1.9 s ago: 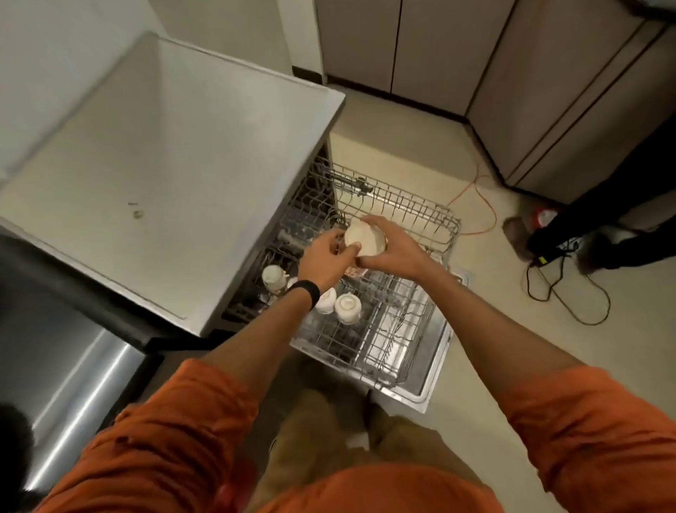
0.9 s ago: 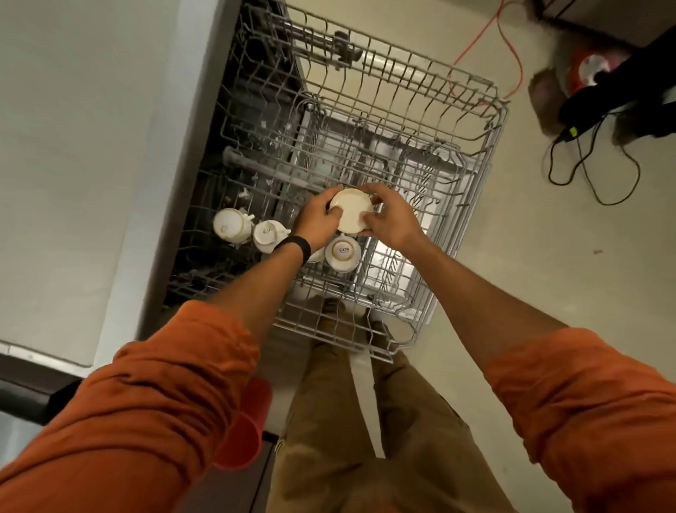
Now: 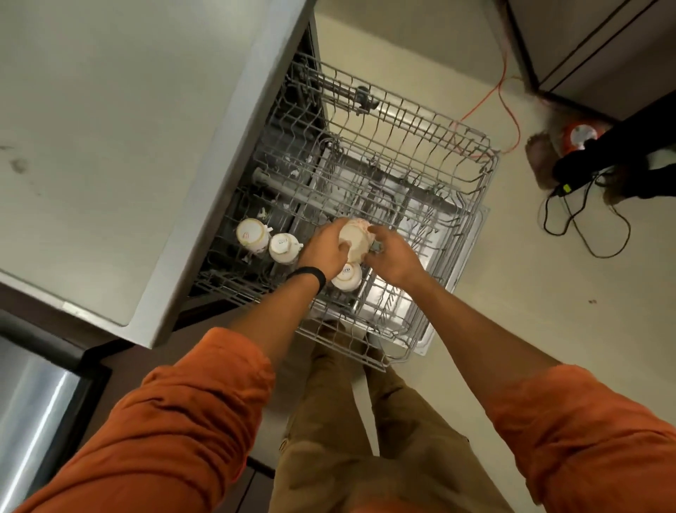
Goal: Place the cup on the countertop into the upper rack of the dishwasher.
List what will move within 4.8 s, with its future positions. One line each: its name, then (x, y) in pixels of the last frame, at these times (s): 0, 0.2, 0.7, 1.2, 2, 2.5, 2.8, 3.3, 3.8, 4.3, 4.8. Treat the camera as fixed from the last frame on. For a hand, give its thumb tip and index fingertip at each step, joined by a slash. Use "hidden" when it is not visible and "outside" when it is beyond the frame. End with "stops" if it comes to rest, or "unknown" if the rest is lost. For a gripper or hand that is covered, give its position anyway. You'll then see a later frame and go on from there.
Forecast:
black and white patterned bowl: hidden hidden outside outside outside outside outside (121, 224) (412, 200) (424, 205) (421, 205)
left hand: (344, 240)/(345, 216) (348, 245)/(350, 220) (251, 251)/(250, 224) outside outside outside outside (102, 256)/(69, 196) (404, 216)/(396, 167) (426, 210)/(417, 189) (412, 213)/(413, 187)
right hand: (363, 258)/(370, 229) (362, 255)/(364, 225) (283, 254)/(276, 221) outside outside outside outside (93, 272)/(148, 174) (391, 224)/(442, 190) (420, 220)/(442, 198) (412, 222)/(440, 194)

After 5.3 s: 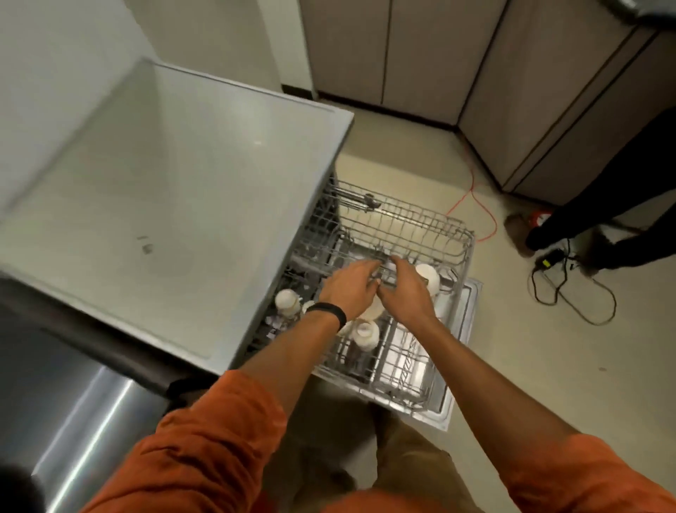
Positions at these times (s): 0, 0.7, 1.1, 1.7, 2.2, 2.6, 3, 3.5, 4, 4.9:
white bowl with red flowers: outside outside outside outside outside (164, 325) (322, 301) (392, 261) (387, 257) (373, 273)
left hand: (377, 276)/(377, 258) outside outside outside outside (153, 362)/(121, 321) (315, 297)/(313, 280) (396, 273)/(384, 252) (382, 267)/(379, 247) (359, 268)/(362, 249)
right hand: (377, 283)/(394, 255) (20, 399)/(11, 348) outside outside outside (155, 363)/(159, 336) (313, 342)/(327, 279) (387, 277)/(403, 257) (388, 269)/(392, 256) (365, 281)/(368, 252)

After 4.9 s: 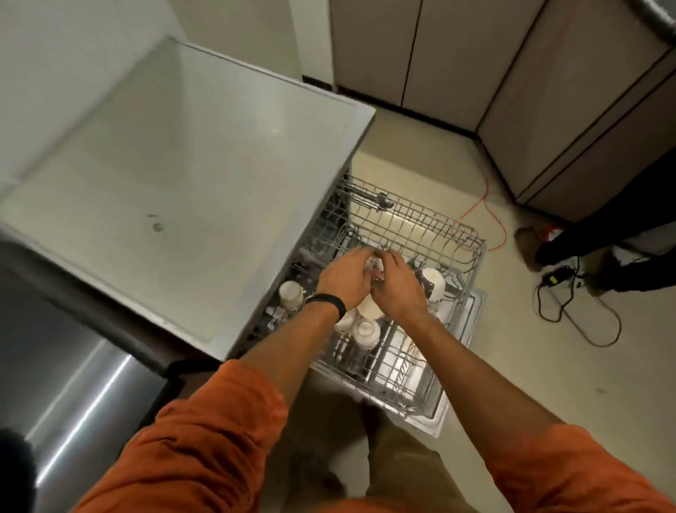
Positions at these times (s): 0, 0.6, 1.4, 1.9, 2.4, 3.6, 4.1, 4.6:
blue and white patterned bowl: outside outside outside outside outside (326, 298) (366, 239) (359, 246)
left hand: (367, 266)/(372, 247) (79, 380)/(39, 335) outside outside outside (328, 314)/(310, 269) (361, 239)/(354, 227) (351, 254)/(350, 239)
right hand: (373, 279)/(377, 250) (109, 374)/(101, 332) outside outside outside (335, 321)/(350, 306) (368, 255)/(372, 239) (354, 258)/(362, 243)

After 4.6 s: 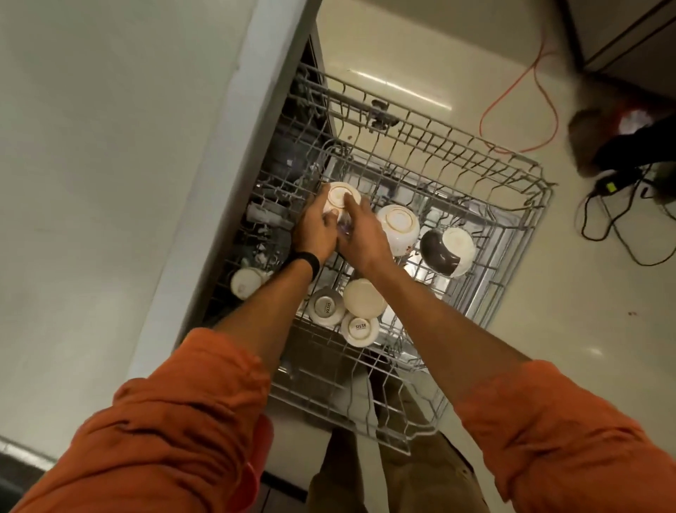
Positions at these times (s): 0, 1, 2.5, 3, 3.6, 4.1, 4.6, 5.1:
large steel measuring cup: outside outside outside outside outside outside outside (458, 243)
left hand: (330, 215)/(327, 187) (247, 415)/(243, 349) outside outside outside outside outside (468, 267)/(455, 204)
right hand: (335, 223)/(346, 193) (270, 406)/(270, 353) outside outside outside outside outside (450, 295)/(503, 220)

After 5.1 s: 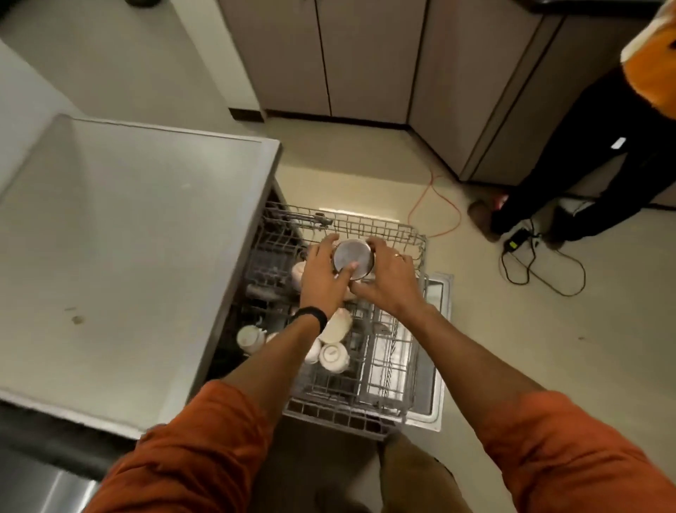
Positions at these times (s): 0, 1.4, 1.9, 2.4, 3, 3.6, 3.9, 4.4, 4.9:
large steel measuring cup: (353, 259) (366, 251) stops
small steel measuring cup: outside outside outside outside outside outside outside outside (84, 451)
left hand: (353, 264)/(338, 237) (345, 259)/(347, 247) (223, 360)/(216, 325) outside outside outside outside outside (72, 498)/(23, 458)
right hand: (350, 281)/(368, 242) (353, 275)/(356, 254) (241, 369)/(240, 331) outside outside outside outside outside (19, 498)/(51, 454)

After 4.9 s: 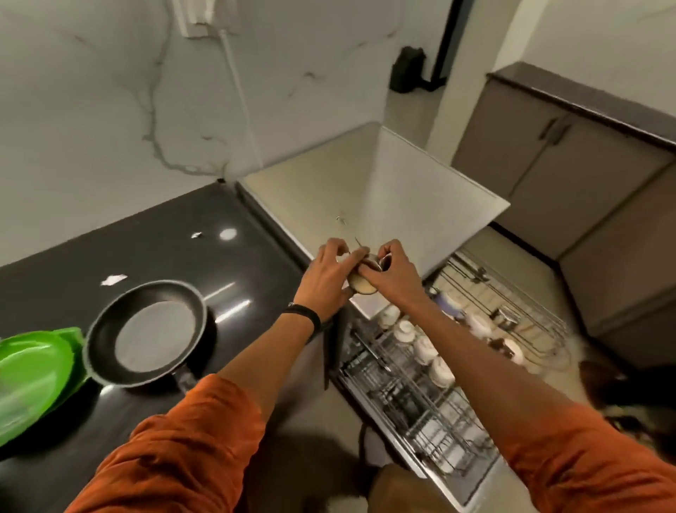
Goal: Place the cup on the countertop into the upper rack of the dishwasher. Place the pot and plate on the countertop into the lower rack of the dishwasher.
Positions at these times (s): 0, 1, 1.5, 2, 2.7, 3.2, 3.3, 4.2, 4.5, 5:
small steel measuring cup: (365, 275) (497, 284) (482, 289) (494, 288) (494, 288) (494, 288) (494, 288) (494, 288) (494, 288) hidden
grey wire dishwasher rack: (459, 344) (459, 344) (459, 344) (459, 344) (459, 344) (459, 344) (459, 344) (437, 307) (412, 285) (398, 283)
left hand: (349, 292)/(361, 252) (476, 296)/(487, 280) (470, 298)/(476, 288) (476, 307)/(492, 287) (530, 354)/(522, 326) (557, 406)/(561, 400) (558, 411)/(560, 407) (507, 383)/(479, 374) (463, 344)/(457, 334) (419, 302)/(422, 301)
right hand: (359, 265)/(379, 258) (489, 286)/(500, 290) (475, 296)/(479, 291) (487, 302)/(491, 294) (539, 345)/(535, 333) (562, 391)/(550, 379) (556, 394)/(545, 383) (509, 367)/(499, 363) (469, 330)/(459, 327) (427, 293)/(420, 292)

